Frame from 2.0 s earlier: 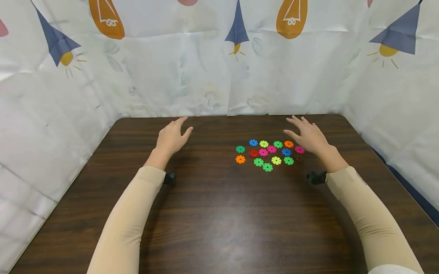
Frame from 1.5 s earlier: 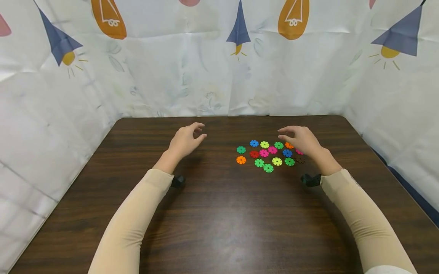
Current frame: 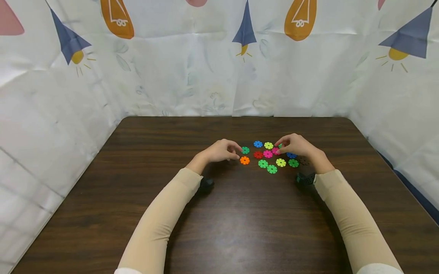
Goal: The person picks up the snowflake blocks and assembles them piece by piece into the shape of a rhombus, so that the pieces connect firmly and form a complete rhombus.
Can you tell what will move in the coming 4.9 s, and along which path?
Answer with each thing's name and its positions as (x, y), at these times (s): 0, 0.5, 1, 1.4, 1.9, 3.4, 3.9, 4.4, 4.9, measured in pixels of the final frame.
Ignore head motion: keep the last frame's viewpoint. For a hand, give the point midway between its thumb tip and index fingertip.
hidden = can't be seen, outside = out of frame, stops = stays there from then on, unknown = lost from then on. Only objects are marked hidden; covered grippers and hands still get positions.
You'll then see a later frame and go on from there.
orange snowflake block: (245, 161) (245, 160) (245, 160) (243, 158) (237, 145) (239, 147) stops
dark magenta snowflake block: (276, 151) (276, 151) (276, 151) (277, 149) (276, 150) (253, 144) (249, 146) (247, 146) (246, 147)
left hand: (235, 155) (239, 160) (239, 161) (237, 159) (231, 145) stops
right hand: (271, 150) (269, 151) (269, 151) (270, 150) (270, 150) (249, 144) (246, 145) stops

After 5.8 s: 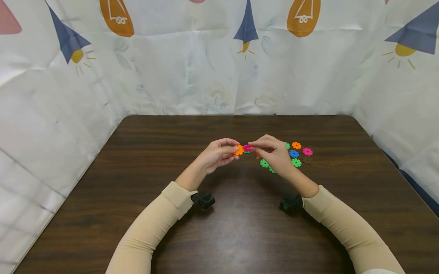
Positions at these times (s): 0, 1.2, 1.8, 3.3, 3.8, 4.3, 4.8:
dark magenta snowflake block: (248, 148) (247, 152) (244, 147) (240, 146) (238, 147) stops
bright pink snowflake block: hidden hidden hidden (269, 153) (270, 152) (265, 146) (257, 146)
right hand: (245, 148) (244, 151) (246, 148) (263, 154) (264, 152) (259, 145) (252, 144)

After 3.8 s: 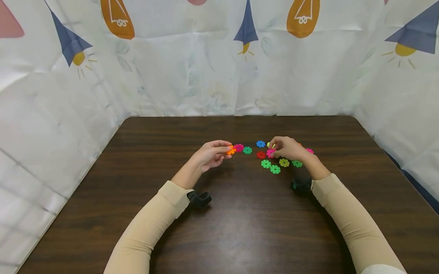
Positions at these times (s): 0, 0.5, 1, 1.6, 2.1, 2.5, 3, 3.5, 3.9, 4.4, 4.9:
bright pink snowflake block: (271, 153) (265, 146) (258, 146) (253, 149) (252, 151) (250, 151) (251, 149) (250, 150) (251, 150) (249, 152) (246, 149)
left hand: (224, 146) (225, 148) (226, 149) (228, 151) (229, 151) (229, 151) (230, 149) (232, 149) (232, 150) (237, 153) (236, 152)
right hand: (265, 153) (260, 145) (252, 145) (247, 147) (246, 148) (244, 149) (245, 145) (246, 145) (245, 145) (242, 148) (250, 139)

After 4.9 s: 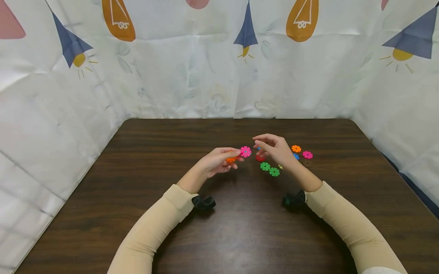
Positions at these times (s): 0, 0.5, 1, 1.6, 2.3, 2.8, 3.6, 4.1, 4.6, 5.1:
yellow snowflake block: hidden (270, 148) (270, 147) (271, 147) (272, 146) (266, 143) (256, 149) (255, 150) (253, 149) (252, 147)
right hand: (249, 141) (261, 139) (264, 147) (263, 146) (265, 145) (260, 142) (250, 148) stops

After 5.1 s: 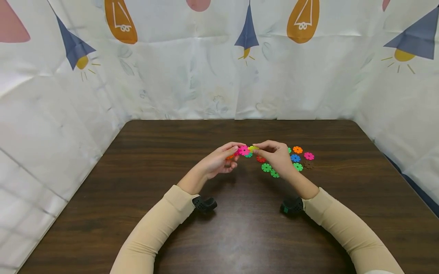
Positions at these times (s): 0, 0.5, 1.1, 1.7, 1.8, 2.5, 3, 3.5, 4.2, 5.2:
red snowflake block: (261, 159) (261, 159) (261, 159) (261, 159) (261, 159) (261, 158) (261, 158) (263, 154) (261, 148) (256, 151)
left hand: (236, 148) (237, 148) (235, 151) (230, 151) (231, 152) (230, 152) (230, 152) (227, 151) (228, 151) (230, 152)
right hand: (249, 148) (248, 148) (247, 151) (256, 155) (256, 156) (255, 158) (256, 159) (257, 151) (254, 144) (249, 146)

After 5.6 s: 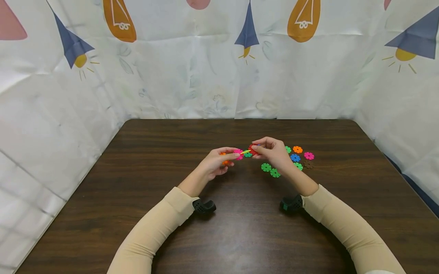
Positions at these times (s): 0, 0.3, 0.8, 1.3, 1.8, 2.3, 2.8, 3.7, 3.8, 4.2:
orange snowflake block: (224, 159) (225, 159) (226, 161) (229, 166) (228, 170) (227, 171) (221, 168) stops
red snowflake block: (253, 150) (252, 149) (252, 150) (255, 151) (253, 153) (250, 151) (243, 146) stops
left hand: (233, 153) (233, 154) (234, 154) (236, 158) (239, 159) (238, 156) (231, 151) stops
right hand: (247, 146) (246, 145) (246, 145) (248, 146) (245, 150) (243, 147) (251, 141) (255, 147) stops

